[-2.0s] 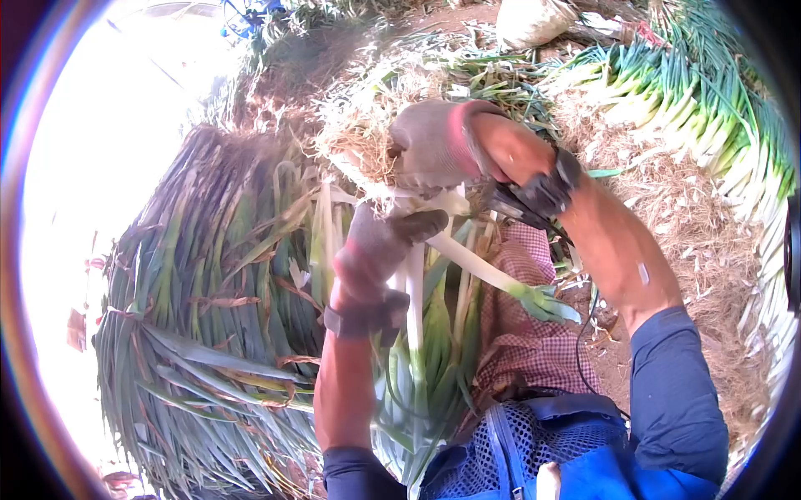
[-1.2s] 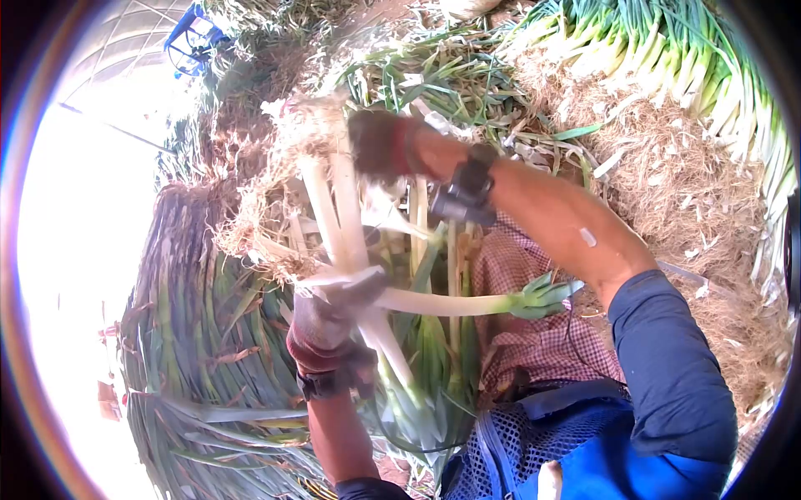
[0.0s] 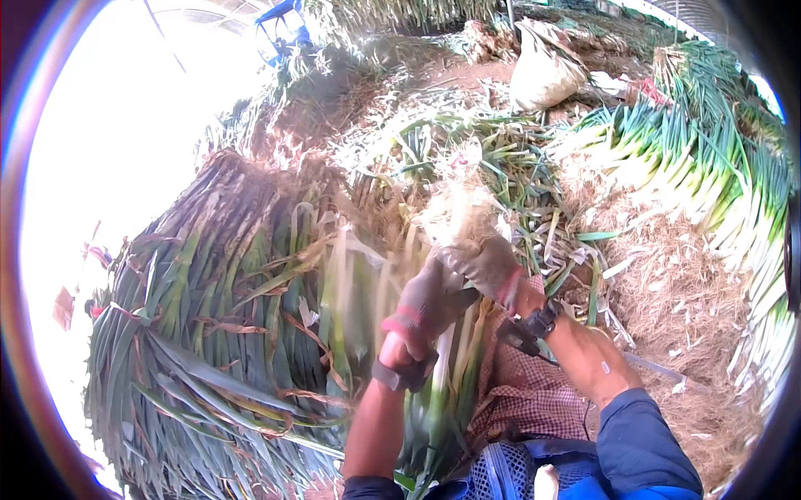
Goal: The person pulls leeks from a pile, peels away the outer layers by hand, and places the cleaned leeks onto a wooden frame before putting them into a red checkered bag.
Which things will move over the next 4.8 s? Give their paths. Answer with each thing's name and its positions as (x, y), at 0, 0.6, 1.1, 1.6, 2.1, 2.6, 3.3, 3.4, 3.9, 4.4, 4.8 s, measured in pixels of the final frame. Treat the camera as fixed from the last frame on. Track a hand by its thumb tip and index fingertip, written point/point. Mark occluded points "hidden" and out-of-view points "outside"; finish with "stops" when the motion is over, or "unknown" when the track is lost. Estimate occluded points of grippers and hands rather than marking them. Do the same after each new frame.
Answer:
bunch of leeks: (446, 327) (466, 265) outside (535, 261) (537, 305) (674, 184) (747, 236) hidden hidden hidden hidden
bunch of leeks: hidden hidden hidden hidden hidden hidden hidden hidden (484, 314) (484, 314) (470, 336)
left hand: (471, 281)/(467, 260) (468, 311)/(434, 265) (474, 288)/(442, 246) (508, 236)/(513, 232) (544, 304)/(539, 286) (708, 225)/(702, 185) (462, 298)/(455, 288) (452, 311)/(445, 301) (471, 307)/(463, 297) (470, 320)/(465, 318) (472, 307)/(466, 298)
right hand: (444, 257)/(441, 250) (481, 148)/(477, 159) unknown

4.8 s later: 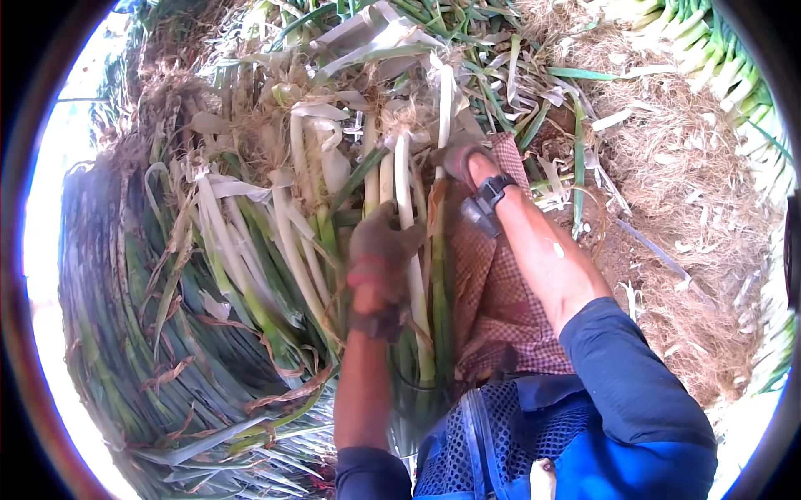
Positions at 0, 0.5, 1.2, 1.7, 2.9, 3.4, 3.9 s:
bunch of leeks: (423, 269) (434, 252) (421, 276) (424, 379) (348, 409) (339, 431) (322, 409)
left hand: (416, 225)/(405, 208) (383, 212)/(378, 196) (392, 246)/(399, 237) (395, 341)/(401, 302) (365, 349)/(352, 313) (359, 410)/(357, 370) (320, 386)/(322, 352)
right hand: (444, 156)/(452, 156) (416, 168)/(410, 170) (419, 205)/(405, 201) (409, 255)/(393, 226) (365, 427)/(379, 366) (338, 362)/(308, 278) (444, 78)/outside

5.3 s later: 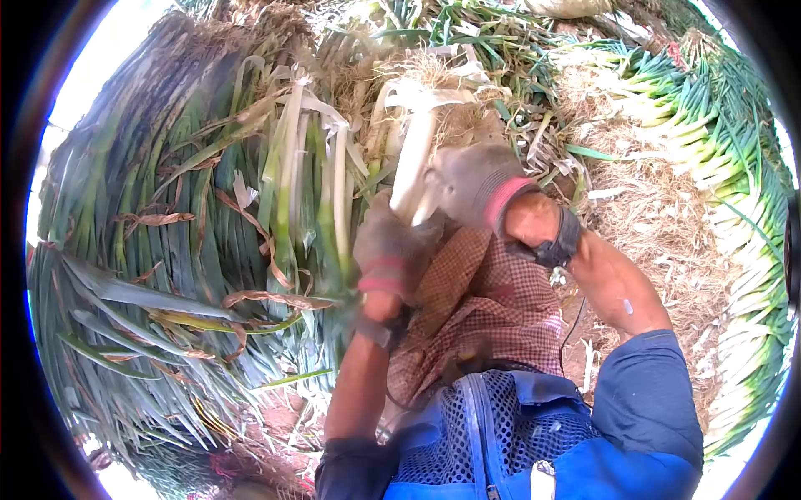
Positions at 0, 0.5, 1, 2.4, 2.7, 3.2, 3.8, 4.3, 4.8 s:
bunch of leeks: (400, 219) (434, 212) (459, 240) hidden hidden (765, 291) hidden hidden hidden
left hand: (432, 210)/(397, 197) (446, 227)/(418, 202) (472, 247)/(448, 208) unknown
right hand: (443, 169)/(463, 164) (500, 91)/(509, 89) (449, 212)/(456, 209) unknown

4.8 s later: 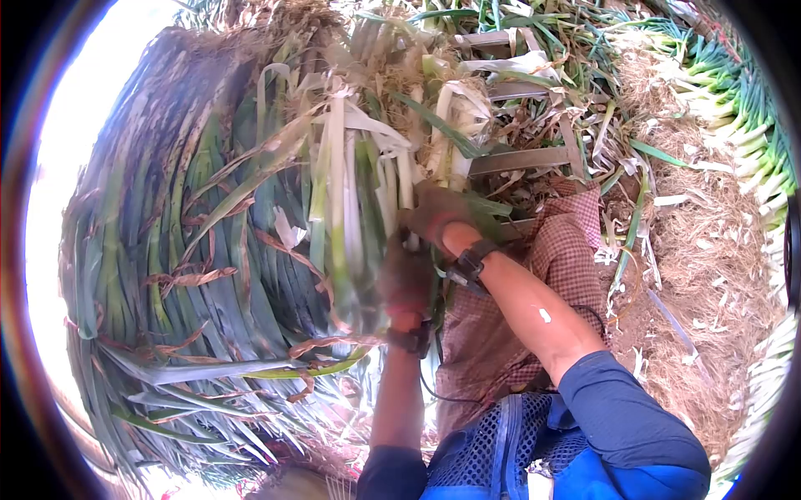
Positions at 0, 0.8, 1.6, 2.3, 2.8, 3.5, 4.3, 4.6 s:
bunch of leeks: (398, 225) (411, 278) (401, 300) (413, 306) (428, 301) (411, 356) (416, 334) (422, 317)
left hand: (425, 244)/(396, 229) (346, 253)/(324, 234) (355, 289)/(334, 271) (359, 263)/(344, 241) (393, 293)/(370, 270) (323, 315)/(317, 306) (390, 306)/(379, 287) (457, 319)/(373, 274)
right hand: (401, 213)/(422, 201) (397, 218)/(394, 234) (387, 262)/(377, 260) (402, 264)/(387, 258) (413, 260)/(392, 251) (409, 336)/(395, 312) (415, 291)/(401, 286) (423, 322)/(410, 303)

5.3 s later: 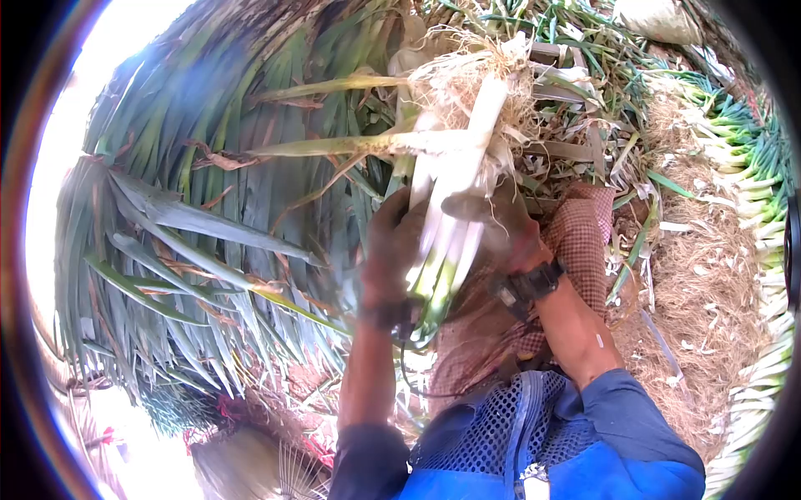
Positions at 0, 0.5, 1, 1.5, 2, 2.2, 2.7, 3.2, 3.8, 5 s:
bunch of leeks: (451, 225) (491, 219) (497, 214) (503, 219) (540, 247) (547, 247) (541, 246) (539, 243) (543, 255) (531, 229)
withered outer leek leaves: (363, 145) (390, 140) (365, 130) (361, 115) (474, 185) (481, 201) (653, 82) (624, 47) hidden hidden
left hand: (424, 207)/(430, 194) (515, 252)/(471, 192) (512, 245)/(465, 198) (509, 246)/(466, 206) (536, 255)/(523, 230) (541, 254)/(526, 232) (545, 258)/(525, 225) (542, 257)/(526, 220) (543, 261)/(525, 218) (541, 259)/(524, 205)
right hand: (461, 196)/(452, 187) (528, 200)/(497, 190) (454, 118)/(458, 102) (423, 98)/(441, 86) (539, 100)/(554, 61) (541, 198)/(554, 180) (713, 66)/(712, 65) (680, 64)/(695, 37) (605, 203)/(610, 182) (539, 274)/(531, 260)

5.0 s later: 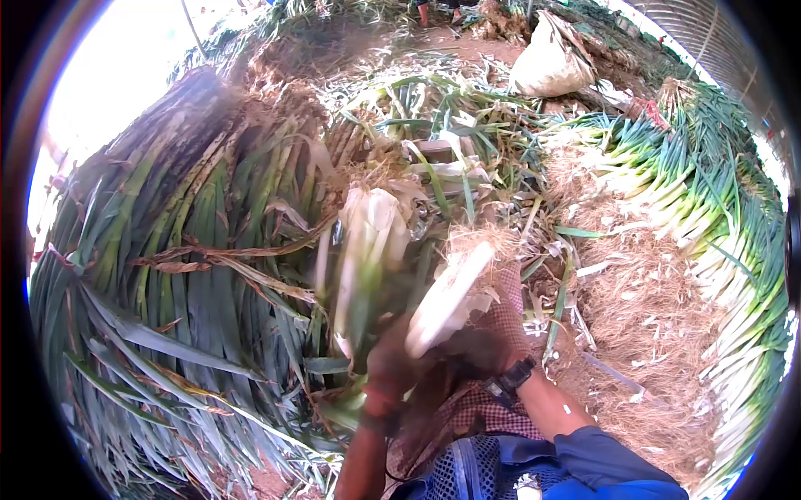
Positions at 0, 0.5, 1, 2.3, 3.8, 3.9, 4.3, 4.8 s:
bunch of leeks: (428, 325) (401, 323) (395, 326) (432, 344) (416, 326) (414, 327) (414, 326) (422, 326)
left hand: (442, 349)/(416, 307) (422, 351)/(397, 309) (403, 355)/(393, 323) (436, 371)/(428, 333) (426, 349)/(414, 319) (425, 349)/(411, 320) (429, 345)/(414, 317) (431, 343)/(411, 311)
right hand: (445, 360)/(436, 350) (419, 330)/(425, 324) (435, 334)/(431, 327) (539, 228)/(540, 222) (505, 251)/(505, 243) (555, 209)/(559, 202) (439, 309)/(458, 312) (472, 298)/(478, 287)

